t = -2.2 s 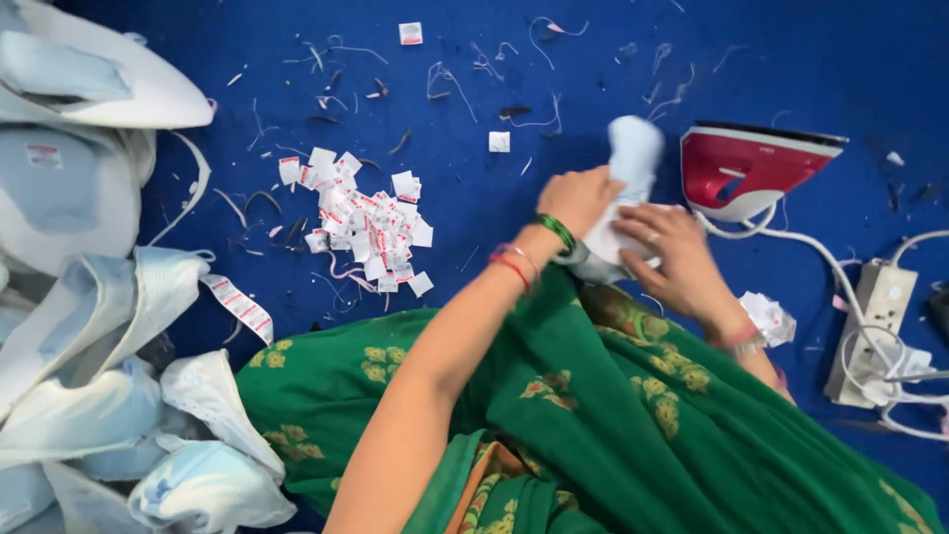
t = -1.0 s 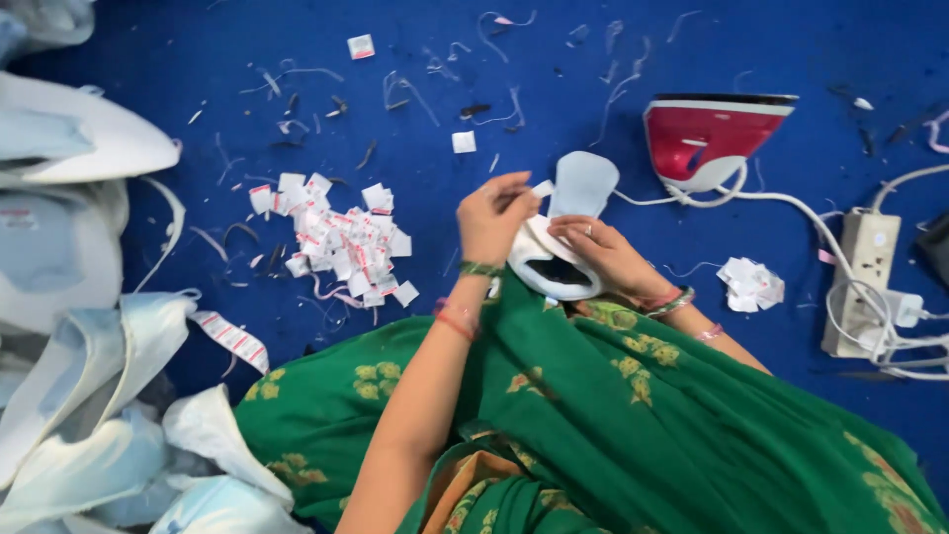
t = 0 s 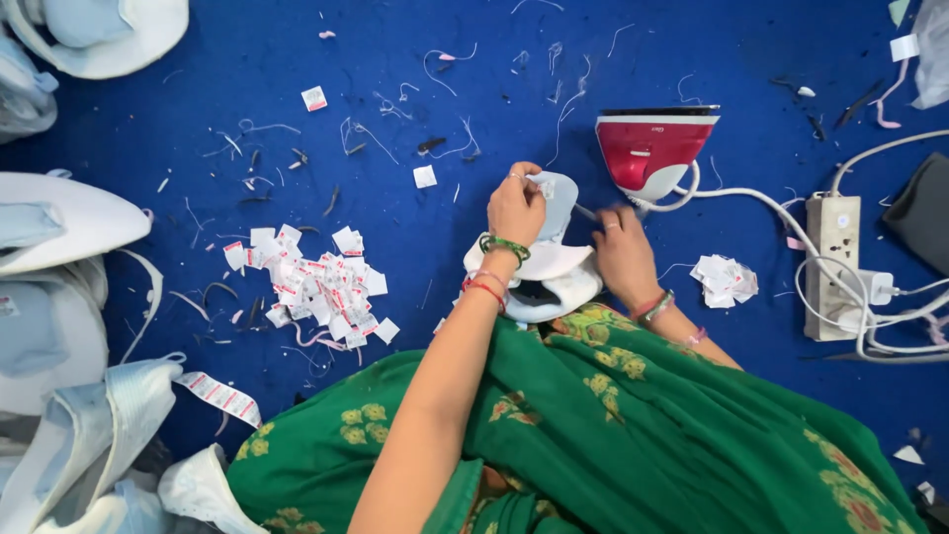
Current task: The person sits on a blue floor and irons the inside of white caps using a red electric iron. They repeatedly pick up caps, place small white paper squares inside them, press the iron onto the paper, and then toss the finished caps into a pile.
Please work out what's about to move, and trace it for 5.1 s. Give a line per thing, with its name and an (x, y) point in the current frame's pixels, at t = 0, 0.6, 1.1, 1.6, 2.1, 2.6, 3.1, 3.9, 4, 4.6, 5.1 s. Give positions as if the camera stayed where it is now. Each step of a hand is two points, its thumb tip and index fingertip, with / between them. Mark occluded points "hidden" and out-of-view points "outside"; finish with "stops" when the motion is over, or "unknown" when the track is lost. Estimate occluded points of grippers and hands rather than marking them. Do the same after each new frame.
red electric iron: (652, 150) (652, 150) (652, 150) (652, 150) (594, 153) (616, 138) (589, 183) (568, 168) (566, 132) (665, 156) (671, 154)
white and light blue cap: (543, 260) (541, 259) (541, 259) (541, 255) (541, 261) (539, 251) (541, 255) (554, 272) (543, 229) hidden hidden
white and light blue cap: (62, 223) (62, 223) (62, 223) (62, 223) (62, 223) (62, 223) (62, 223) (62, 223) (62, 223) (8, 249) (244, 130)
small white paper label: (540, 184) hidden hidden (554, 185) (553, 187) (559, 177) hidden hidden hidden hidden hidden
left hand: (536, 189)/(536, 171) (545, 174)/(558, 167) (546, 179)/(559, 161) (529, 236)/(547, 191) (535, 232)/(547, 190) (602, 285)/(574, 241) (604, 279)/(576, 232) (557, 239)/(551, 230) (541, 160)/(535, 145) (105, 257)/(23, 280) (233, 212)/(187, 196)
right hand: (597, 234)/(599, 214) (555, 246)/(562, 207) (550, 244)/(556, 189) (608, 229)/(634, 212) (580, 169)/(610, 131) (560, 161)/(596, 129) (554, 197)/(575, 164) (546, 156)/(582, 130) (559, 144)/(598, 118) (644, 200)/(667, 162) (637, 215)/(676, 176)

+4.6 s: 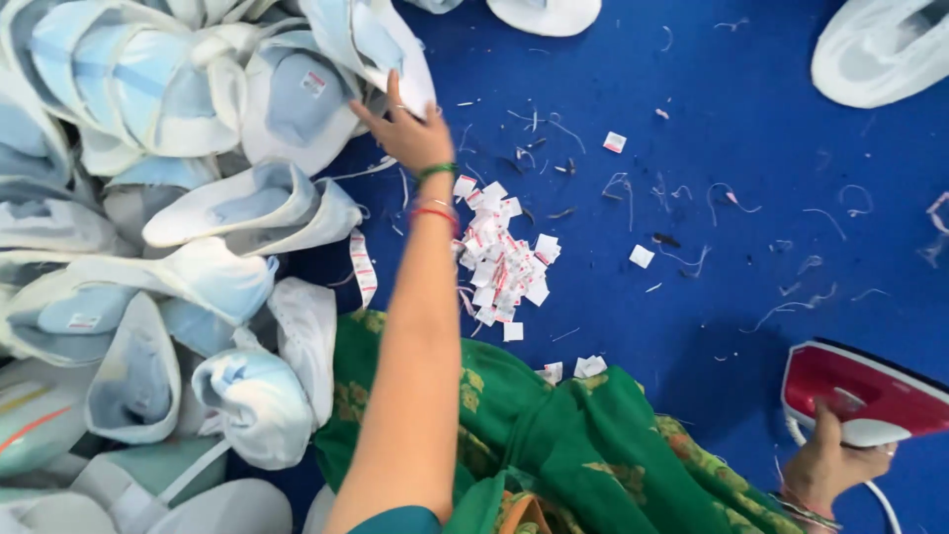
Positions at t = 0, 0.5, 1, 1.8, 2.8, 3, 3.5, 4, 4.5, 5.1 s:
red electric iron: (860, 395) (856, 398) (875, 412) stops
white and light blue cap: (378, 47) (578, 113) (768, 315) (680, 367) (683, 365) (684, 367) (686, 367) (687, 371) (683, 368) (678, 377)
small white paper label: hidden hidden hidden hidden hidden (567, 231) (561, 229) (569, 229) (600, 240) (719, 318)
pair of white paper labels: hidden hidden hidden hidden hidden hidden hidden hidden (626, 257) (659, 265)
left hand: (431, 102)/(388, 73) (540, 150)/(531, 117) (707, 315)/(705, 276) (553, 248)/(565, 242) (552, 247)/(553, 244) (563, 234)/(566, 223) (559, 232)/(561, 212) (579, 234)/(571, 227) (601, 229)/(594, 225) (718, 317)/(721, 306)
right hand: (817, 408)/(862, 400) (789, 415)/(848, 417) (808, 360)/(787, 330) (685, 391)/(670, 342) (691, 376)/(685, 341) (688, 382)/(686, 344) (686, 383)/(689, 343) (683, 383)/(690, 346) (680, 382)/(689, 345) (696, 379)/(694, 362)

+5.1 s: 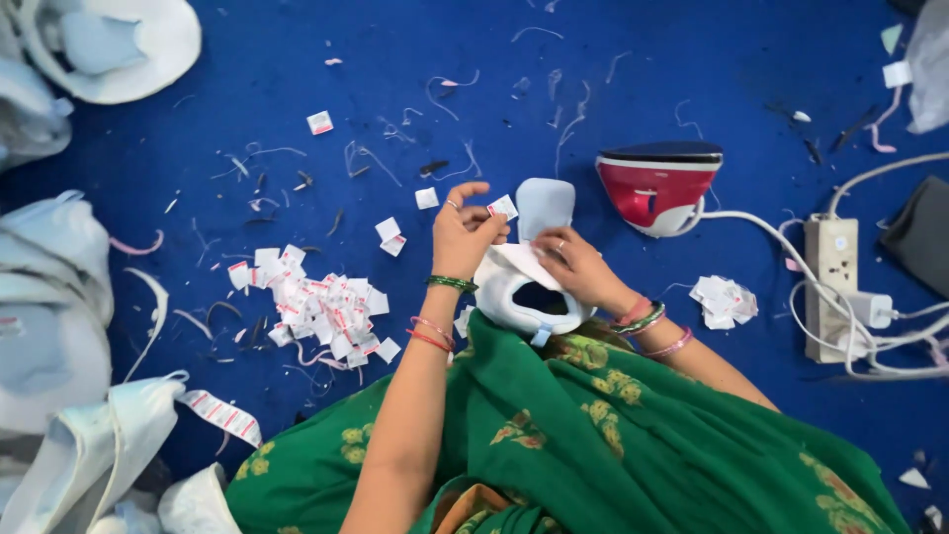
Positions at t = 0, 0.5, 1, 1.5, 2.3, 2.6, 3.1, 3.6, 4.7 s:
red electric iron: (657, 187) (657, 187) (657, 187) (657, 187) (602, 192) (589, 186) (582, 192) (571, 180) (662, 156)
white and light blue cap: (531, 270) (530, 272) (535, 271) (540, 268) (543, 268) (553, 264) (547, 268) (545, 276) hidden
white and light blue cap: (41, 356) (41, 356) (41, 356) (41, 356) (41, 356) (41, 356) (41, 356) (41, 356) outside
small white paper label: (503, 209) (545, 195) (543, 194) (542, 190) hidden hidden hidden hidden hidden
small white paper label: (9, 326) (9, 326) (9, 326) (9, 326) (9, 326) (9, 326) (9, 326) (9, 326) outside
left hand: (500, 211)/(497, 198) (541, 182)/(545, 178) (529, 237)/(540, 201) (526, 236)/(537, 194) (594, 289)/(574, 251) (603, 283)/(587, 244) (597, 291)/(578, 253) (591, 296)/(575, 261) (80, 285)/(59, 283)
right hand: (541, 262)/(533, 246) (553, 251)/(553, 214) (549, 245)/(547, 197) (627, 249)/(662, 235) (566, 186)/(599, 168) (553, 202)/(586, 178) (553, 190)/(582, 166) (546, 172)/(579, 148) (690, 180)/(687, 168)

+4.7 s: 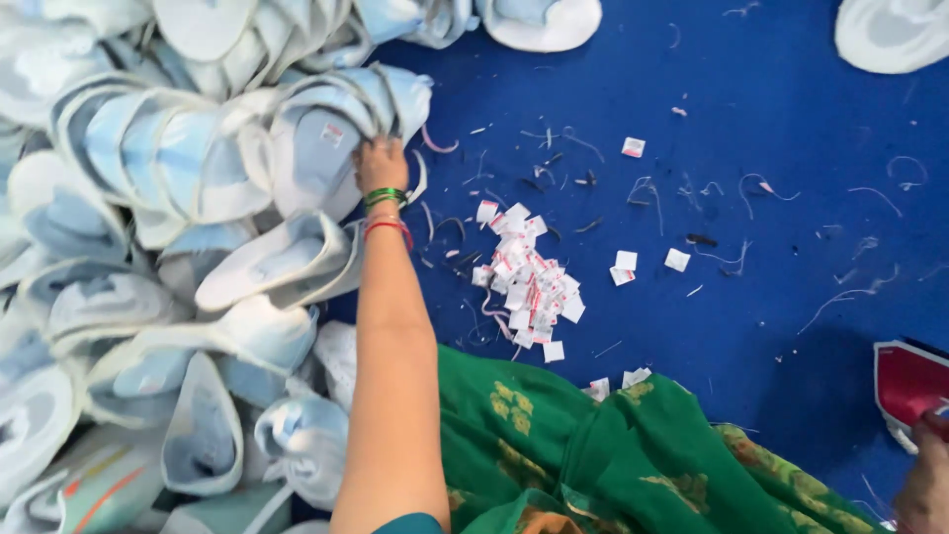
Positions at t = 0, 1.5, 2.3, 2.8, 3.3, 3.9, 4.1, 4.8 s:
red electric iron: (913, 389) outside stops
white and light blue cap: (316, 156) (797, 306) (848, 322) (933, 343) (922, 351) (918, 382) (856, 421) (797, 377)
nested white and light blue caps: (279, 260) (296, 253) (447, 272) stops
small white paper label: (332, 133) (784, 273) (813, 294) (848, 338) (842, 344) (886, 369) (830, 391) (763, 326)
left hand: (402, 142)/(389, 133) (376, 274)/(364, 240) (751, 338)/(774, 281) (797, 364)/(793, 267) (798, 374)/(798, 324) (836, 396)/(856, 340) (803, 386)/(813, 348) (739, 342)/(741, 305)
right hand: (934, 432)/(937, 419) (787, 339)/(777, 309) (830, 367)/(818, 325) (871, 400)/(855, 355) (883, 406)/(870, 358) (939, 411)/(913, 398) (943, 435)/(942, 420) (747, 445)/(753, 393)

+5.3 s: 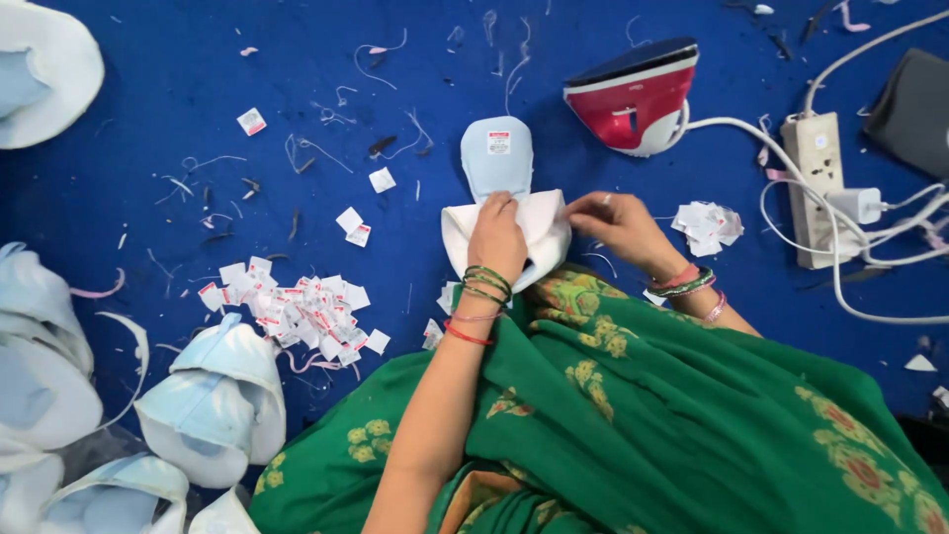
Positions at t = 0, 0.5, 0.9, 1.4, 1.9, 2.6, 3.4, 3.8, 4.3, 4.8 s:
red electric iron: (635, 99) (635, 99) (635, 99) (593, 83) (551, 158) (541, 114) (616, 73) (629, 58) stops
white and light blue cap: (504, 220) (509, 215) (511, 219) (511, 216) (514, 232) (516, 225) (518, 228) (518, 227) (510, 225) (522, 208)
small white paper label: (498, 142) (498, 142) (498, 142) (498, 142) hidden hidden (508, 144) (450, 107) (343, 38) (361, 104)
left hand: (510, 224)/(515, 202) (515, 225)/(522, 206) (516, 228)/(524, 208) (517, 222)/(522, 208) (516, 220)/(523, 209) (497, 175)/(496, 171) (509, 164)/(511, 150) (511, 154)/(512, 143) (350, 50)/(335, 9) (517, 158)/(504, 122)
right hand: (571, 228)/(562, 219) (730, 199)/(731, 195) (664, 203)/(676, 191) (588, 114)/(620, 83) (521, 169)/(536, 132) (515, 119)/(539, 80) (601, 118)/(630, 91) (527, 208)/(529, 163) (524, 221)/(527, 174) (608, 200)/(611, 192)

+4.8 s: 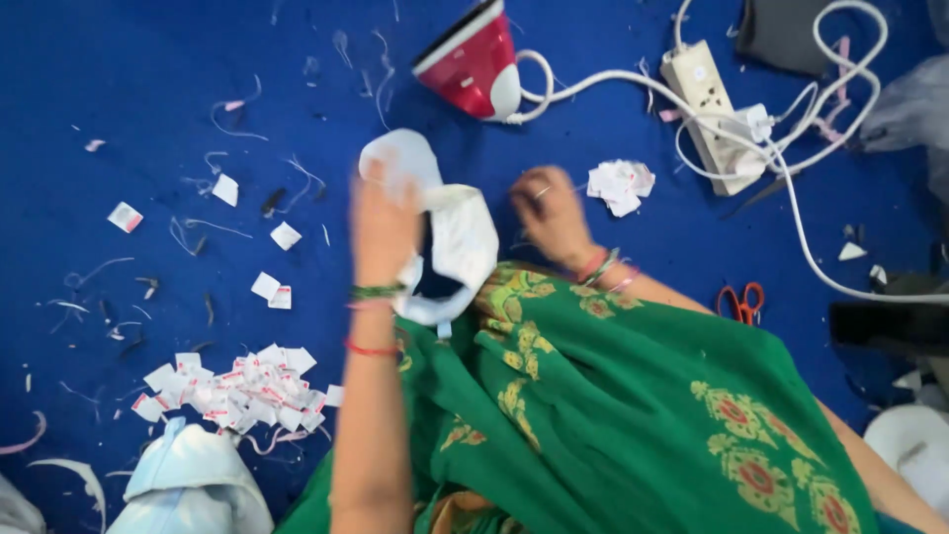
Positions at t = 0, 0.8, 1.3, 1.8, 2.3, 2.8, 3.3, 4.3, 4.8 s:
red electric iron: (472, 62) (472, 62) (472, 62) (472, 62) (472, 62) (472, 62) (437, 56) (439, 145) outside
small white paper label: hidden (530, 161) (420, 153) (417, 164) (423, 149) stops
left hand: (410, 187)/(385, 155) (455, 239)/(457, 212) (452, 236)/(444, 211) (411, 163)/(407, 163) (418, 150)/(412, 149) (418, 206)/(415, 161) (416, 198)/(416, 157) (497, 241)/(470, 209) (485, 243)/(466, 218)
right hand: (516, 199)/(516, 191) (541, 160)/(538, 156) (435, 153)/(434, 151) (447, 193)/(446, 163) (456, 207)/(437, 152) (456, 199)/(431, 156) (453, 82)/(480, 46) (413, 157)/(422, 107) outside

